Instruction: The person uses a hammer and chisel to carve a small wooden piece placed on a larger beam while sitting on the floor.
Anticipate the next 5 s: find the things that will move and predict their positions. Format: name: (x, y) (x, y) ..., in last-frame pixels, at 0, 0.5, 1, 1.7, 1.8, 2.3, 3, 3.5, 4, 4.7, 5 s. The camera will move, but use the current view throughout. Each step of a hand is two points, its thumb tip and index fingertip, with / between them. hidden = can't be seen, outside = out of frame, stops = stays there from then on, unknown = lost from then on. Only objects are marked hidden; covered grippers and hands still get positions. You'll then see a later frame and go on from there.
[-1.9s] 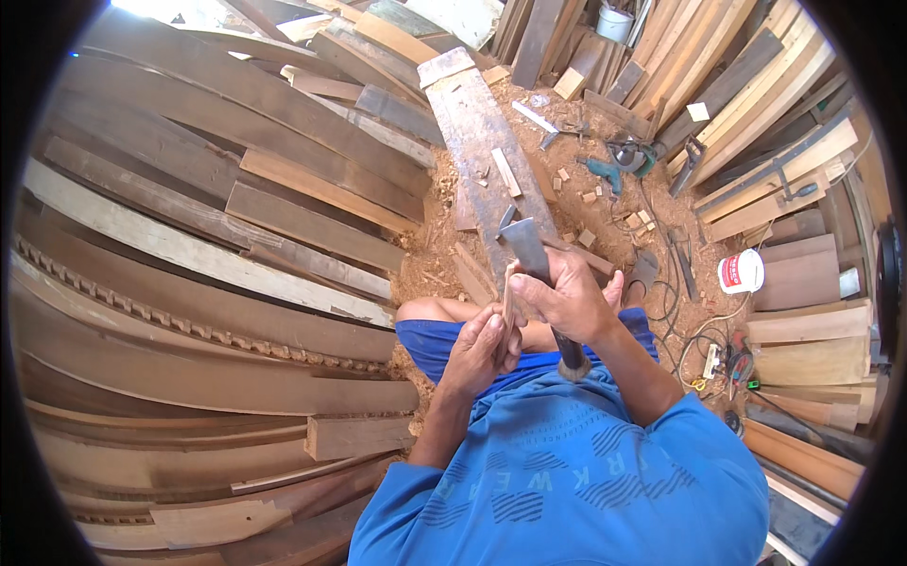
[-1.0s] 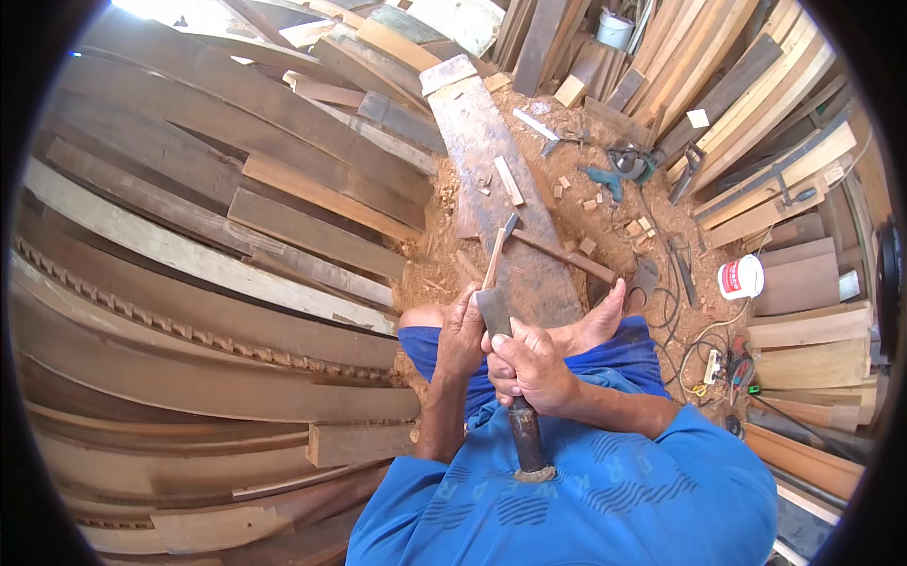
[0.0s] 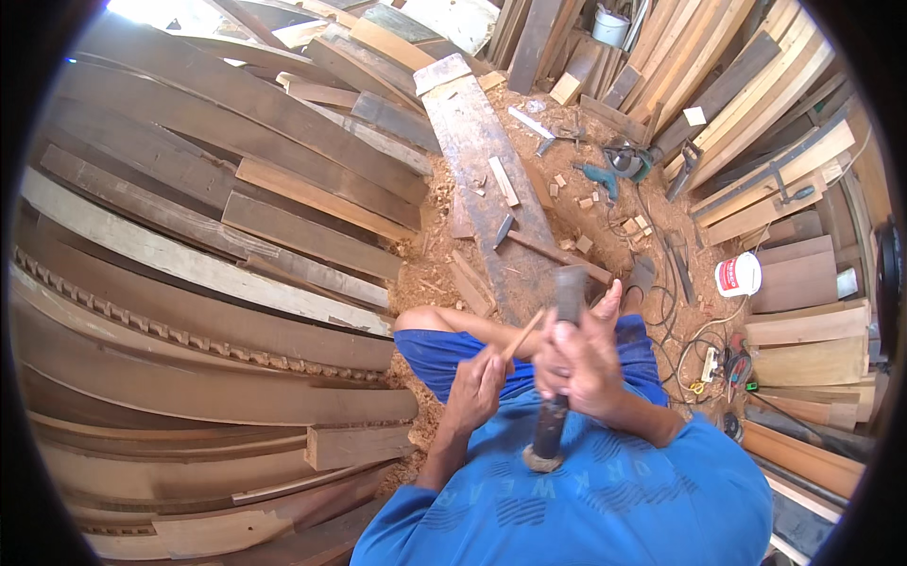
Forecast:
wide steel chisel with dark handle: (558, 368) (551, 303) (511, 384) (516, 367) (497, 385) (512, 376) (515, 385) (497, 386) (515, 389) (545, 324) (513, 380)
thin wooden peg: (520, 340) (516, 309) (482, 251) (477, 260) (471, 248) (468, 270) (490, 283) (474, 256) (488, 293) (510, 315) (482, 282)
left hand: (491, 351)/(502, 361) (504, 325)/(517, 329) (471, 280)/(492, 283) (461, 293)/(482, 295) (451, 282)/(475, 285) (459, 300)/(476, 299) (484, 332)/(485, 329) (450, 289)/(472, 293) (473, 332)/(492, 330) (505, 324)/(519, 327) (473, 300)/(487, 302)
right hand: (551, 328)/(538, 338) (534, 273)/(528, 274) (498, 331)/(487, 340) (505, 310)/(494, 322) (482, 328)/(474, 341) (498, 325)/(490, 339) (506, 338)/(498, 356) (480, 336)/(475, 352) (503, 340)/(497, 359) (521, 292)/(514, 292) (507, 316)/(494, 325)

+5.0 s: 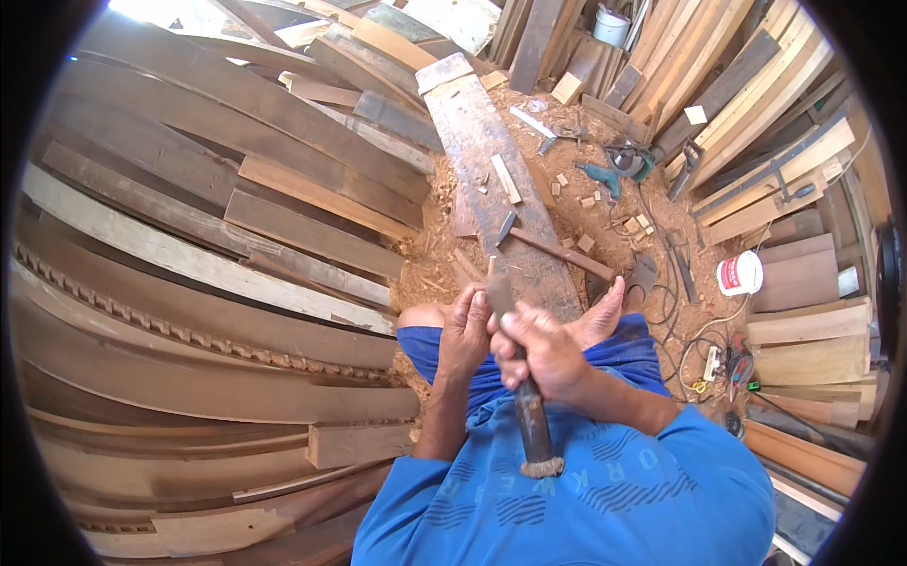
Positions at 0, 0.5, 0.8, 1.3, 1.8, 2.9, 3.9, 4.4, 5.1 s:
wide steel chisel with dark handle: (522, 374) (528, 381) (577, 329) (553, 335) (530, 382) (539, 375) (538, 379) (568, 306) (529, 372)
thin wooden peg: (490, 277) (499, 281) (505, 353) (509, 292) (508, 279) (506, 311) (518, 286) (527, 310) (516, 270)
left hand: (481, 295)/(494, 297) (494, 307)/(507, 308) (497, 348)/(516, 365) (495, 307)/(514, 313) (499, 307)/(504, 295) (503, 325)/(507, 321) (510, 325)/(518, 310) (517, 323)/(535, 315) (495, 294)/(511, 291)
right hand: (515, 309)/(503, 319) (517, 328)/(505, 343) (568, 290)/(551, 292) (551, 280)/(536, 277) (518, 330)/(505, 341) (532, 321)/(520, 334) (537, 331)/(521, 349) (542, 282)/(540, 286) (524, 307)/(510, 319)

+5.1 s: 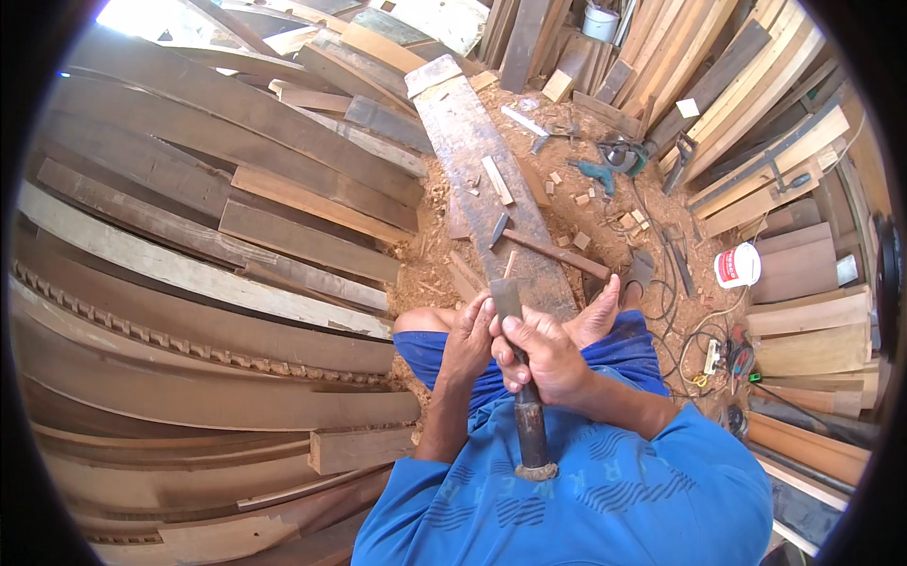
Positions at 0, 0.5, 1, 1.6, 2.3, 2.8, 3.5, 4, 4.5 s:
wide steel chisel with dark handle: (522, 376) (524, 377) (562, 369) (540, 374) (539, 376) (512, 384) (581, 366) (569, 302) (517, 376)
thin wooden peg: (507, 273) (499, 280) (517, 343) (511, 326) (476, 308) (489, 278) (530, 370) (527, 303) (488, 260)
left hand: (487, 298)/(503, 295) (482, 309)/(504, 303) (496, 340)/(509, 359) (499, 333)/(508, 346) (478, 326)/(492, 328) (473, 307)/(487, 292) (508, 366)/(515, 367) (507, 319)/(529, 324) (472, 287)/(498, 289)
right hand: (515, 312)/(502, 324) (514, 322)/(505, 341) (558, 326)/(546, 344) (528, 328)/(518, 348) (538, 321)/(521, 334) (496, 330)/(486, 345) (579, 325)/(561, 335) (537, 277)/(539, 279) (511, 310)/(498, 316)

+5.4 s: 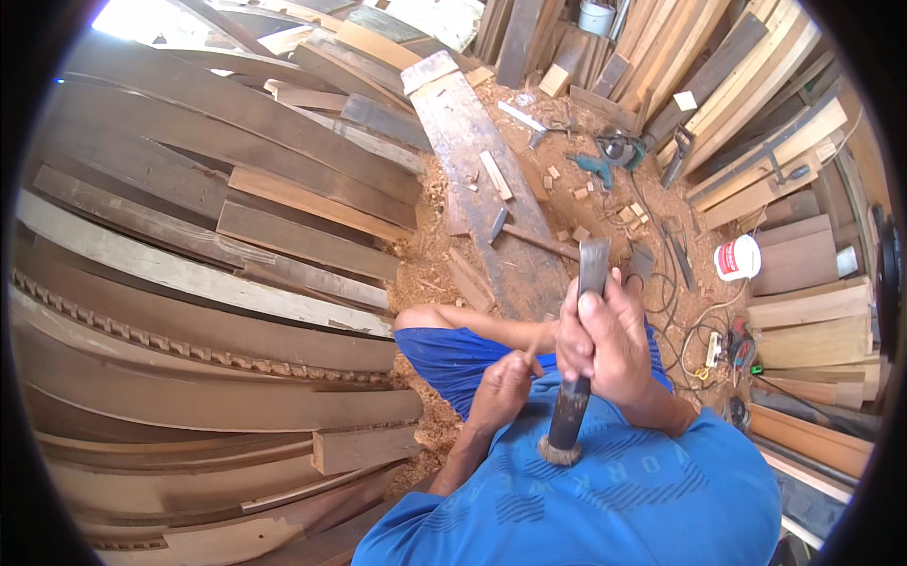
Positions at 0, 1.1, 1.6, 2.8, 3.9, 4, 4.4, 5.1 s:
wide steel chisel with dark handle: (582, 351) (528, 380) (535, 377) (532, 371) (531, 375) (538, 377) (551, 372) (572, 313)
thin wooden peg: (534, 347) (506, 264) (512, 262) (511, 270) (513, 277) (521, 281) (526, 310) (535, 309)
left hand: (518, 353)/(530, 370) (489, 301)/(494, 288) (498, 303)/(513, 298) (486, 301)/(507, 300) (500, 312)/(507, 300) (508, 318)/(514, 306) (515, 345)/(516, 344) (527, 329)/(538, 330)
right hand: (585, 296)/(568, 309) (513, 327)/(503, 342) (530, 318)/(518, 332) (518, 315)/(513, 332) (517, 323)/(507, 336) (527, 325)/(514, 337) (572, 314)/(555, 327) (548, 280)/(546, 283)

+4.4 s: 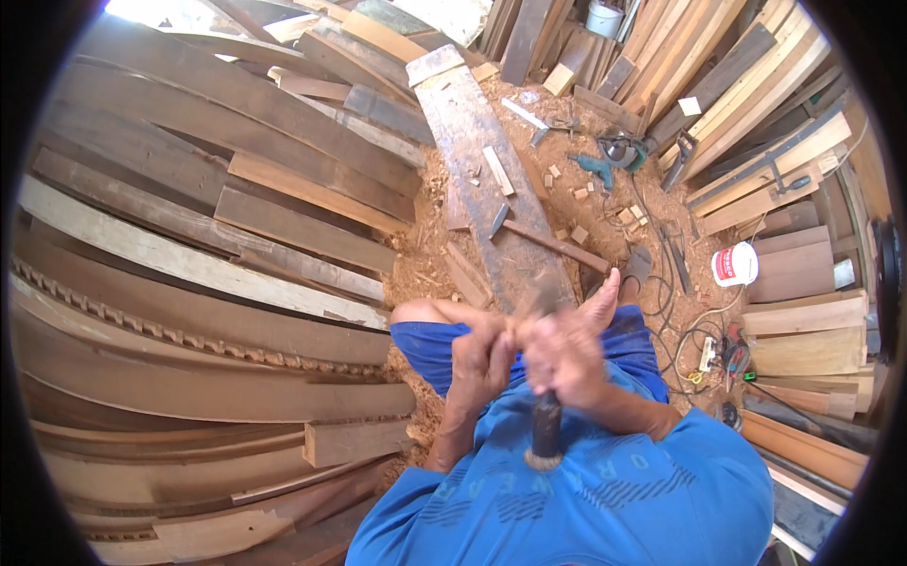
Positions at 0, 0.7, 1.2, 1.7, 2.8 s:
wide steel chisel with dark handle: (547, 371) (569, 311) (519, 372) (556, 360) (528, 382)
thin wooden peg: (522, 308) (531, 308) (493, 259) (524, 336) (506, 267)
left hand: (511, 343)/(512, 342) (522, 327)/(534, 328) (480, 288)/(495, 278) (511, 339)/(524, 335) (492, 310)/(500, 288)
right hand: (569, 313)/(552, 326) (545, 278)/(543, 282) (512, 307)/(499, 315) (552, 311)/(535, 323) (515, 328)/(502, 341)

